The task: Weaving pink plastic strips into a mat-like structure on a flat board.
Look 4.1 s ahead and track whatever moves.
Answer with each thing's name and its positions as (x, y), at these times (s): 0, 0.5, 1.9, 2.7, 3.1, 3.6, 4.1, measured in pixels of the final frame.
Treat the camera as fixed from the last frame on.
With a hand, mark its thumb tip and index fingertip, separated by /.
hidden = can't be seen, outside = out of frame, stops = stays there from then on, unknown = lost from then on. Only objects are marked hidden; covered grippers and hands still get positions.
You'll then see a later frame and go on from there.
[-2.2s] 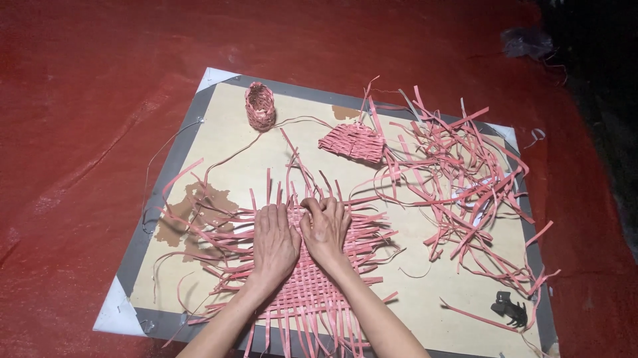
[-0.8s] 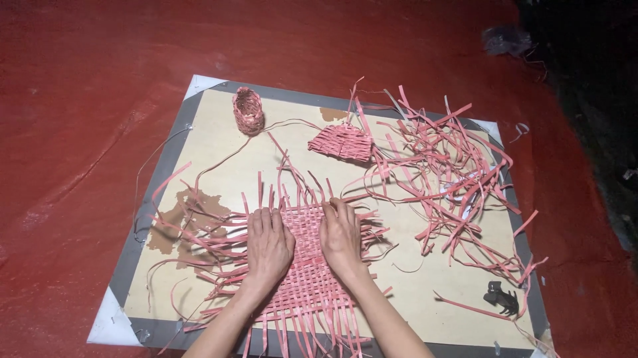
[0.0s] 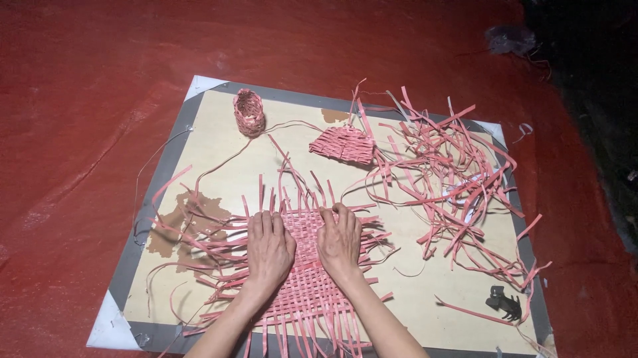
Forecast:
left hand: (287, 235)/(277, 217) (285, 238)/(279, 216) (285, 240)/(278, 214) (285, 240)/(278, 217) (287, 243)/(285, 216) (283, 242)/(284, 217) (330, 228)/(342, 212)
right hand: (328, 227)/(321, 213) (335, 224)/(325, 209) (296, 235)/(296, 212) (299, 234)/(295, 217) (300, 235)/(296, 222) (344, 214)/(333, 195) (348, 255)/(349, 236)

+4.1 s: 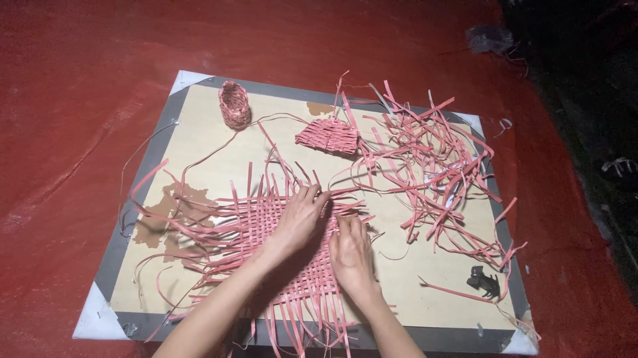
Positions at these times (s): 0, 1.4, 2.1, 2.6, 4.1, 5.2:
left hand: (316, 213)/(327, 197) (320, 209)/(328, 189) (322, 209)/(327, 189) (334, 207)/(328, 192) (330, 202)/(328, 190) (332, 201)/(327, 191)
right hand: (334, 237)/(334, 219) (317, 238)/(335, 216) (351, 235)/(353, 212) (322, 249)/(333, 231) (332, 256)/(339, 238) (327, 258)/(338, 226)

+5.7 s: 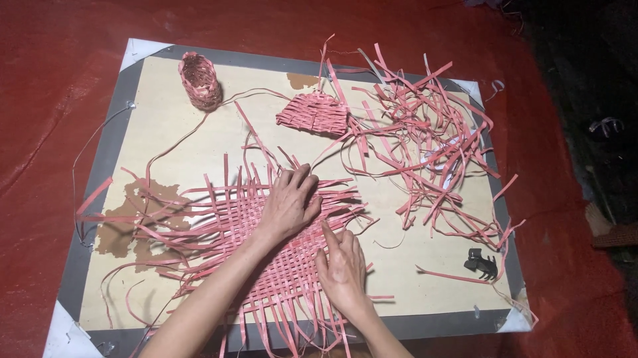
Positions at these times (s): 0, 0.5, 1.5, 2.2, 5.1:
left hand: (319, 197)/(314, 181) (325, 202)/(316, 180) (318, 191)/(315, 164) (278, 280)/(255, 232) unknown
right hand: (322, 251)/(327, 221) (322, 253)/(327, 222) (395, 258)/(391, 228) (290, 247)/(299, 212) (464, 162)/(461, 165)

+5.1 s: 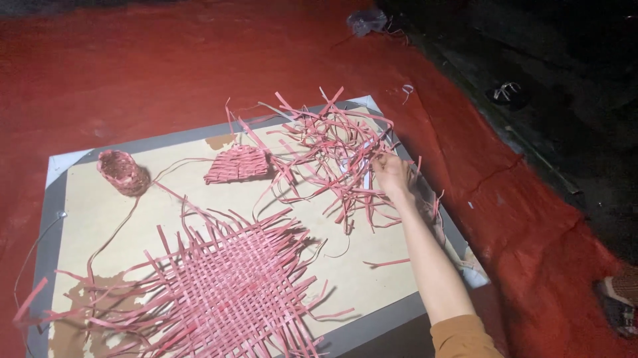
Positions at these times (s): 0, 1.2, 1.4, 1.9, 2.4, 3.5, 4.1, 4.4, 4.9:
right hand: (374, 161)/(375, 164) (257, 227)/(252, 223) (213, 264)/(208, 245) (216, 265)/(215, 246) (221, 260)/(216, 251) (225, 263)/(209, 246) (225, 262)/(210, 246) (223, 263)/(211, 246) (233, 259)/(229, 240)

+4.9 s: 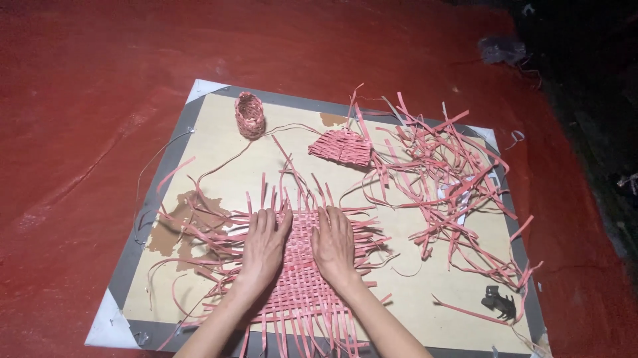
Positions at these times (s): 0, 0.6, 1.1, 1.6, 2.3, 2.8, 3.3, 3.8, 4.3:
pink woven mat: (295, 260) (300, 267) (297, 262) (295, 263) (304, 262) (310, 270) (307, 262) stops
left hand: (273, 237)/(289, 214) (298, 231)/(292, 214) (302, 231)/(296, 208) (301, 231)/(295, 214) (299, 227)/(293, 217) (268, 231)/(271, 216) (185, 347)/(187, 339) (315, 259)/(337, 241) (341, 230)/(346, 211)
right hand: (316, 229)/(320, 210) (316, 227)/(322, 209) (321, 230)/(309, 206) (316, 228)/(309, 215) (411, 231)/(398, 219) (396, 276)/(382, 262) (360, 287)/(362, 280) (355, 291)/(358, 276) (342, 287)/(354, 275)

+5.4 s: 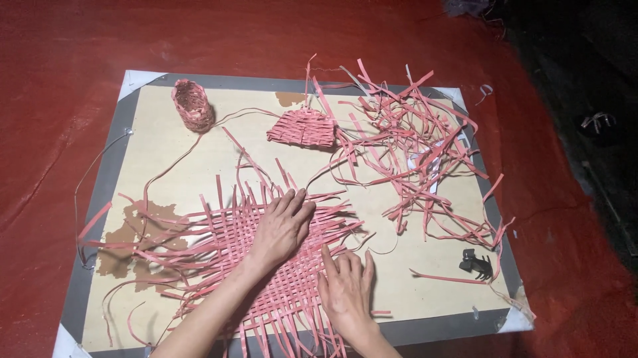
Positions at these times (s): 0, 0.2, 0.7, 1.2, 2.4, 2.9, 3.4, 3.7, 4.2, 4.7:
left hand: (310, 222)/(313, 201) (310, 222)/(313, 203) (310, 223)/(311, 205) (313, 226)/(313, 204) (256, 262)/(252, 236) (265, 319)/(262, 288) (263, 320)/(261, 293) (265, 321)/(261, 290) stops
right hand: (318, 275)/(324, 244) (319, 278)/(324, 245) (320, 276)/(323, 244) (336, 285)/(339, 263) (333, 285)/(331, 268) (302, 312)/(300, 289) (300, 306)/(299, 286) (303, 304)/(300, 285) (305, 305)/(300, 285) (317, 299)/(307, 282)

